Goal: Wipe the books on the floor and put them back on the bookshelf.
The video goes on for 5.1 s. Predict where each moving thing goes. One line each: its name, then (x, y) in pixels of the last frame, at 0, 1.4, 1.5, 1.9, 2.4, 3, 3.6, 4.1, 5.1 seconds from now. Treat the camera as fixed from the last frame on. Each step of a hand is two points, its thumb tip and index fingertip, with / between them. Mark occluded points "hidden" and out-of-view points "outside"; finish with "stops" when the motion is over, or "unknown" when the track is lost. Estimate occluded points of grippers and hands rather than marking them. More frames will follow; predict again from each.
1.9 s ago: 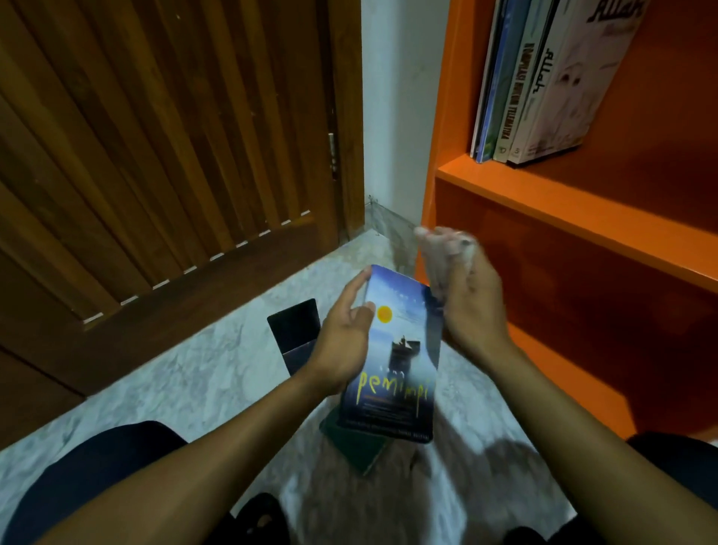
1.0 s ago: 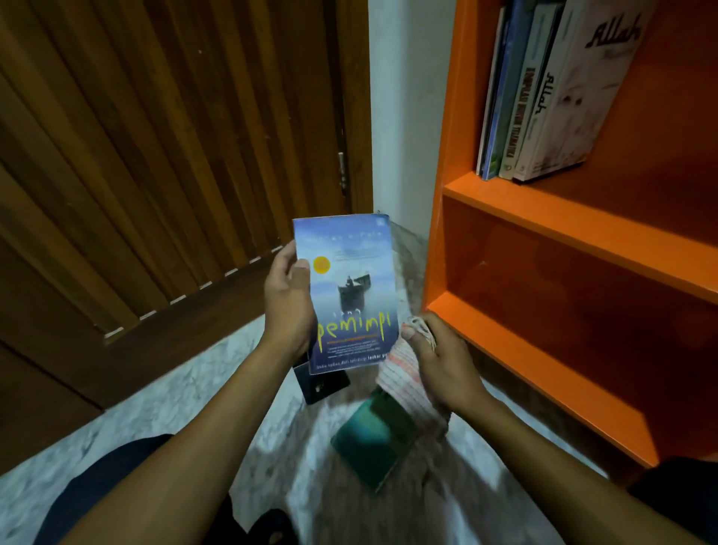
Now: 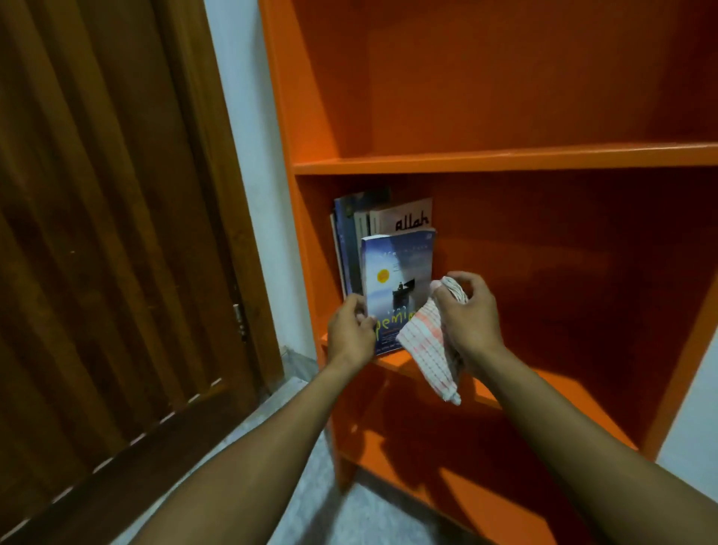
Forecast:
white cloth with red stripes: (433, 340) (338, 480) (330, 495) (331, 503) (338, 492) (334, 493) (331, 489) (323, 426) (325, 427)
left hand: (369, 321)/(369, 316) (275, 487)/(275, 479) (269, 535)/(264, 523) outside outside (228, 497)/(242, 494) (227, 469)/(229, 462) (246, 474)/(264, 475) (237, 473)/(250, 475)
right hand: (431, 280)/(441, 275) (333, 445)/(339, 455) (322, 467)/(334, 476) (322, 472)/(332, 475) (337, 455)/(339, 467) (335, 462)/(327, 464) (305, 481)/(292, 482) (317, 430)/(305, 409) (318, 415)/(308, 416)

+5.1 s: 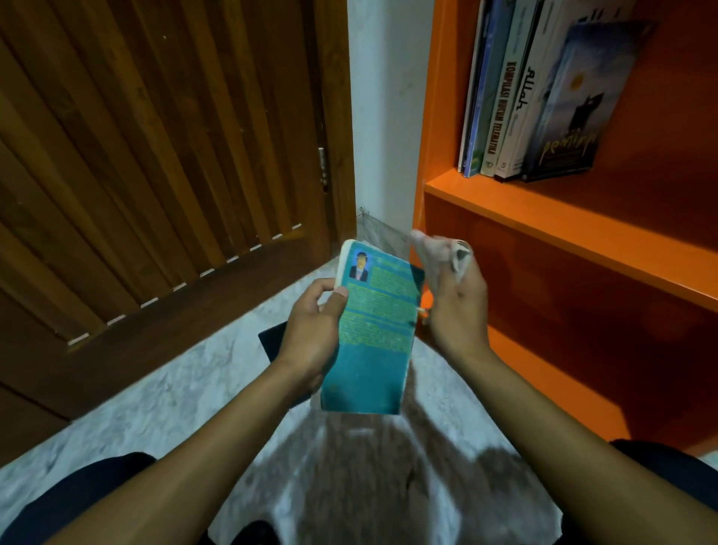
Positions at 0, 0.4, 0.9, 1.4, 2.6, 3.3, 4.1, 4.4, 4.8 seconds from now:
teal green paperback: (372, 329) (353, 293) (307, 284) (344, 315) (382, 330) (310, 275) (362, 290) (316, 283) (362, 290)
white cloth with red stripes: (443, 258) (353, 321) (376, 379) (400, 352) (413, 262) (355, 389) (376, 313) (342, 354) (395, 354)
left hand: (342, 285)/(353, 290) (315, 280)/(323, 277) (262, 268)/(271, 261) (321, 273)/(294, 241) (356, 292)/(360, 249) (264, 258)/(249, 231) (340, 282)/(331, 250) (281, 263)/(279, 247) (315, 267)/(327, 246)
right hand: (437, 244)/(423, 244) (348, 348)/(321, 323) (393, 334)/(377, 349) (380, 332)/(374, 328) (431, 294)/(403, 240) (357, 385)/(343, 383) (371, 344)/(344, 301) (354, 363)/(332, 351) (385, 310)/(387, 292)

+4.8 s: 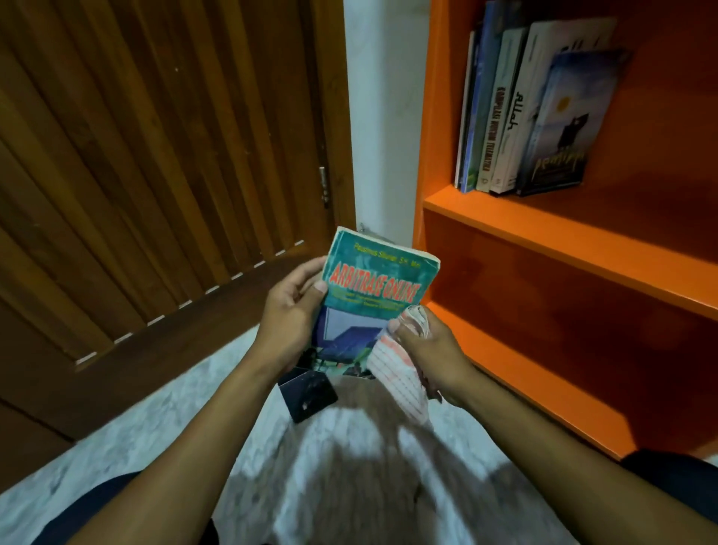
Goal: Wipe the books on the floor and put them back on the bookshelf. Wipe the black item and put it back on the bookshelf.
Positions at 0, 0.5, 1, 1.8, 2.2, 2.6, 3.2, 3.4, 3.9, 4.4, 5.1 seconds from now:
teal green paperback: (368, 303) (436, 215) (604, 111) (583, 125) stops
black L-shaped metal bookend: (306, 393) (306, 393) (306, 393) (306, 393) (306, 393) (296, 366) (305, 375) (314, 360) (377, 358) (437, 347) (380, 325)
white cloth with red stripes: (401, 365) (479, 272) (650, 179) (609, 212) (433, 281) (348, 329) (371, 327) (393, 325) (427, 297) (379, 302) (430, 282)
left hand: (322, 282)/(334, 262) (385, 241)/(396, 229) (550, 154)/(548, 154) (519, 165)/(513, 160) (346, 269)/(348, 260) (271, 367)/(262, 347) (278, 353)/(283, 362) (293, 323)/(295, 332) (325, 293)/(337, 299) (351, 303)/(370, 301) (322, 279)/(334, 281)
right hand: (390, 323)/(391, 305) (471, 221)/(470, 219) (693, 96)/(714, 94) (631, 157)/(638, 155) (436, 255)/(435, 262) (356, 304)/(354, 308) (382, 307)/(375, 314) (400, 312)/(392, 316) (441, 286)/(432, 277) (385, 349)/(360, 289) (433, 275)/(433, 246)

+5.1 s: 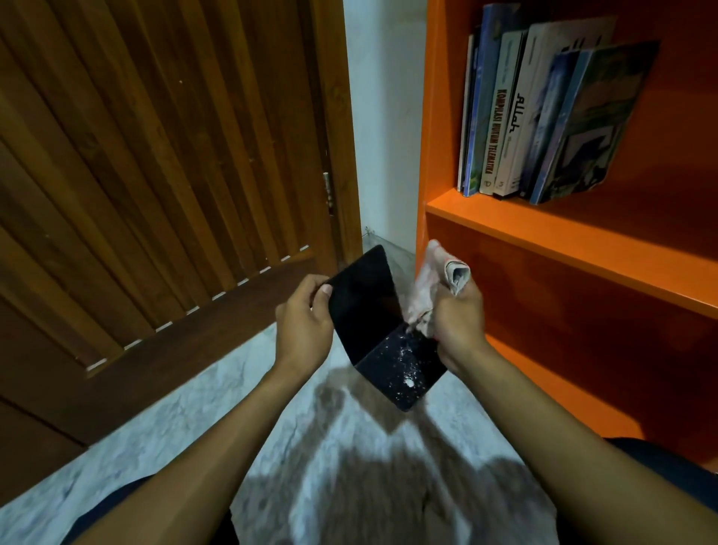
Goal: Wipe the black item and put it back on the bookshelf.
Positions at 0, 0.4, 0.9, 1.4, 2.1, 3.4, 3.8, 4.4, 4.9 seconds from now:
black L-shaped metal bookend: (381, 331) (385, 285) (342, 293) (369, 305) (365, 306) (369, 335) (364, 306) (360, 324) (348, 340)
white cloth with red stripes: (434, 287) (403, 297) (362, 345) (418, 328) (369, 418) (416, 392) (396, 355) (415, 388) (391, 374)
left hand: (324, 285)/(337, 286) (347, 280)/(358, 284) (307, 281)/(316, 282) (332, 275)/(343, 277) (303, 264)/(312, 264) (326, 293)/(329, 279) (327, 283)/(332, 285) (311, 281)/(314, 270) (351, 287)/(270, 260)
right hand: (436, 280)/(436, 250) (394, 334)/(406, 278) (380, 320)/(370, 323) (401, 350)/(405, 305) (357, 420)/(359, 415) (416, 364)/(406, 371) (381, 385)/(366, 349) (419, 365)/(399, 366) (396, 352)/(381, 348)

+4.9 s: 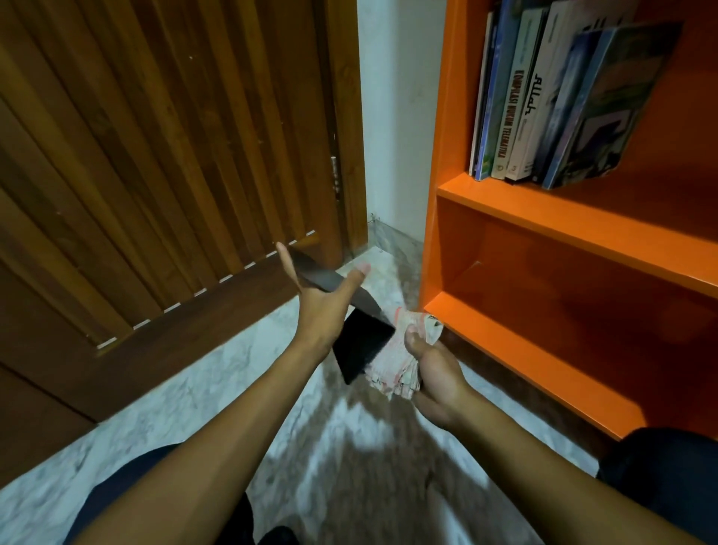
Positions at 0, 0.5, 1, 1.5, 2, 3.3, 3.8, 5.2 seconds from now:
black L-shaped metal bookend: (359, 320) (378, 402) (378, 402) (382, 399) (379, 369) (357, 280) (356, 286) (393, 342)
white cloth with red stripes: (401, 354) (401, 362) (429, 349) (441, 371) (445, 370) (405, 364) (383, 325) (418, 296)
left hand: (365, 266)/(284, 239) (335, 307)/(349, 294) (363, 365)/(369, 353) (371, 378)/(381, 359) (366, 359)/(370, 358) (324, 286)/(327, 266) (339, 309)/(345, 300) (366, 306)/(379, 296)
right hand: (406, 333)/(391, 329) (416, 344)/(404, 336) (446, 338)/(437, 335) (451, 369)/(437, 368) (452, 363)/(441, 365) (433, 353)/(407, 339) (379, 359)/(362, 314) (430, 305)/(409, 289)

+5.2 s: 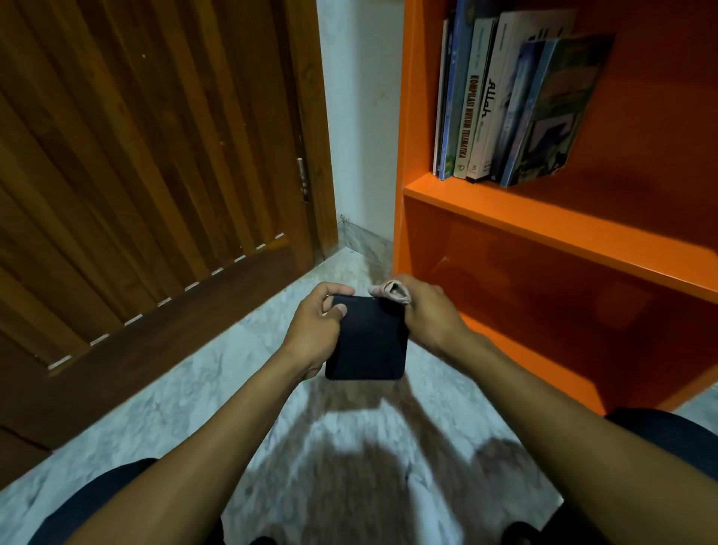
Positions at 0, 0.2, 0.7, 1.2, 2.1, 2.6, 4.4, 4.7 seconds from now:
black L-shaped metal bookend: (368, 339) (342, 329) (344, 310) (357, 305) (387, 332) (433, 286) (557, 156) (537, 128)
white cloth with red stripes: (390, 292) (389, 307) (360, 357) (420, 349) (405, 479) (436, 490) hidden hidden
left hand: (339, 305)/(353, 296) (327, 308)/(334, 289) (308, 302)/(310, 285) (326, 283)/(339, 273) (363, 327)/(380, 320) (401, 322)/(436, 307) (528, 105)/(451, 60) (522, 102)/(450, 37)
right hand: (402, 301)/(381, 287) (387, 345)/(363, 299) (374, 390)/(346, 369) (427, 320)/(426, 331) (390, 466)/(392, 474) (454, 240)/(463, 254) (560, 159)/(596, 132) (523, 165)/(544, 136)

